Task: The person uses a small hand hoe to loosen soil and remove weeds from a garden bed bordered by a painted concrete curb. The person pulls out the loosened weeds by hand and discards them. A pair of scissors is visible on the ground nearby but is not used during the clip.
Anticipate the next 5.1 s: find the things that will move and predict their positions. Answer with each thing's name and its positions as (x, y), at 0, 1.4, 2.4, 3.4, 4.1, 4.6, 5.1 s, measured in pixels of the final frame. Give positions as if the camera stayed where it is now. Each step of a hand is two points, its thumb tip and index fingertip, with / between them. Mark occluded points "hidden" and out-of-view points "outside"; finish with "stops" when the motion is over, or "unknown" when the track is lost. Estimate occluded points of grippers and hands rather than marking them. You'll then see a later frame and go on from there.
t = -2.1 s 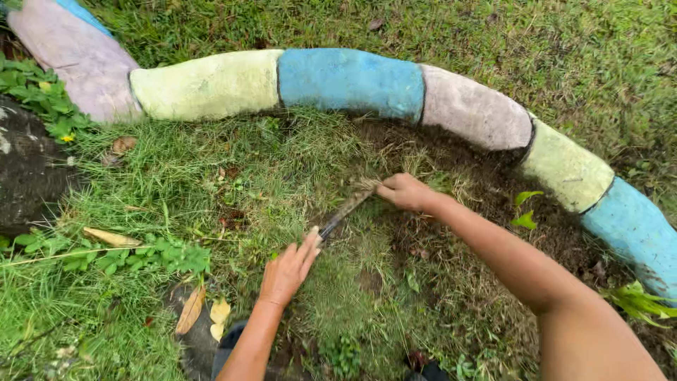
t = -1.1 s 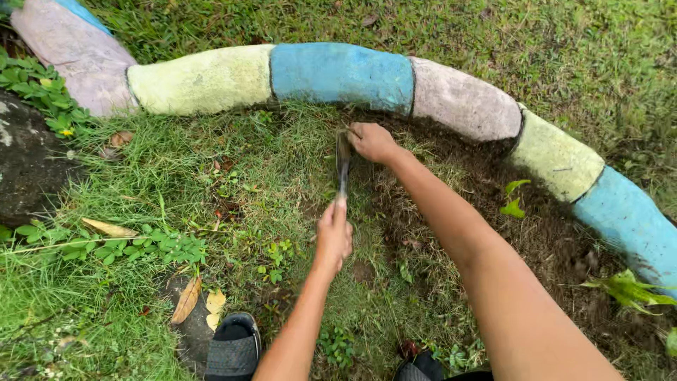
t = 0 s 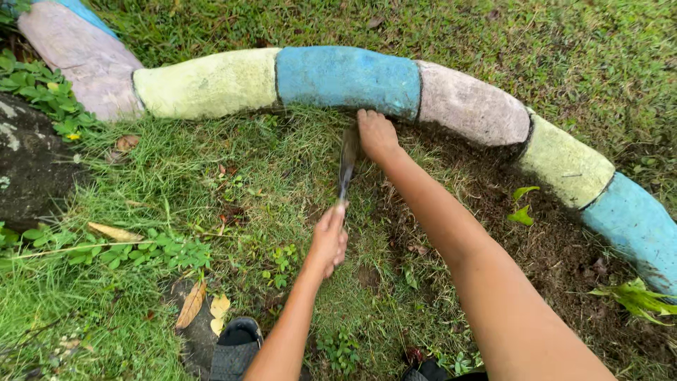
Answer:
small metal hand hoe with wooden handle: (345, 182) (342, 181) (328, 181) (331, 176) (358, 196) (343, 184) (331, 196)
left hand: (342, 207)/(348, 201) (345, 202)/(355, 197) (325, 206)/(321, 212) (320, 216)/(308, 217) (360, 224)/(372, 238) (343, 203)/(343, 213) (330, 232)/(325, 237)
right hand: (368, 129)/(365, 113) (320, 140)/(320, 112) (320, 102)/(316, 125) (383, 110)/(373, 139) (348, 143)/(336, 125) (342, 144)/(349, 142) (342, 151)/(353, 158)

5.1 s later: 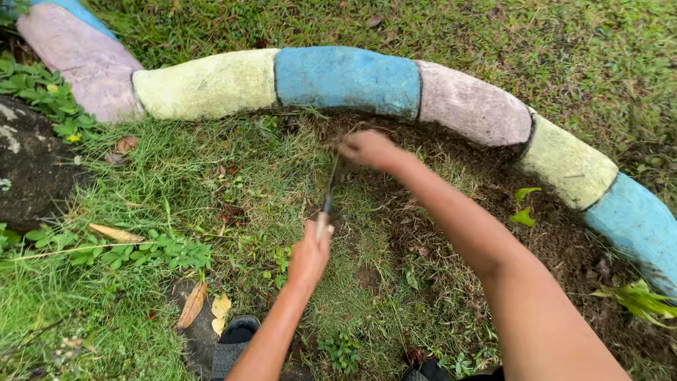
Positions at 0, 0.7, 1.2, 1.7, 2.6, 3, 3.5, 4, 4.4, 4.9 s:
small metal hand hoe with wooden handle: (329, 196) (329, 193) (322, 194) (330, 212) (321, 190) (313, 208) (307, 206) (331, 201) (299, 169) (306, 186)
clump of grassy weeds: hidden (315, 125) (321, 135) (340, 144) (406, 155) hidden hidden hidden hidden hidden
tuft of green grass: hidden hidden hidden hidden (332, 104) (375, 160) hidden hidden hidden hidden
left hand: (327, 231)/(323, 236) (340, 218)/(350, 232) (328, 220)/(326, 226) (325, 253)/(324, 258) (326, 221)/(313, 219) (309, 252)/(303, 243) (306, 244)/(306, 230) (330, 240)/(330, 222) (293, 203)/(284, 187) (296, 215)/(295, 205)
right hand: (340, 151)/(351, 158) (323, 136)/(315, 127) (326, 135)/(329, 125) (344, 139)/(340, 136) (333, 106)/(335, 98) (379, 165)/(383, 159) (333, 150)/(331, 143) (347, 132)/(349, 132) (341, 133)/(341, 127) (320, 134)/(322, 129)

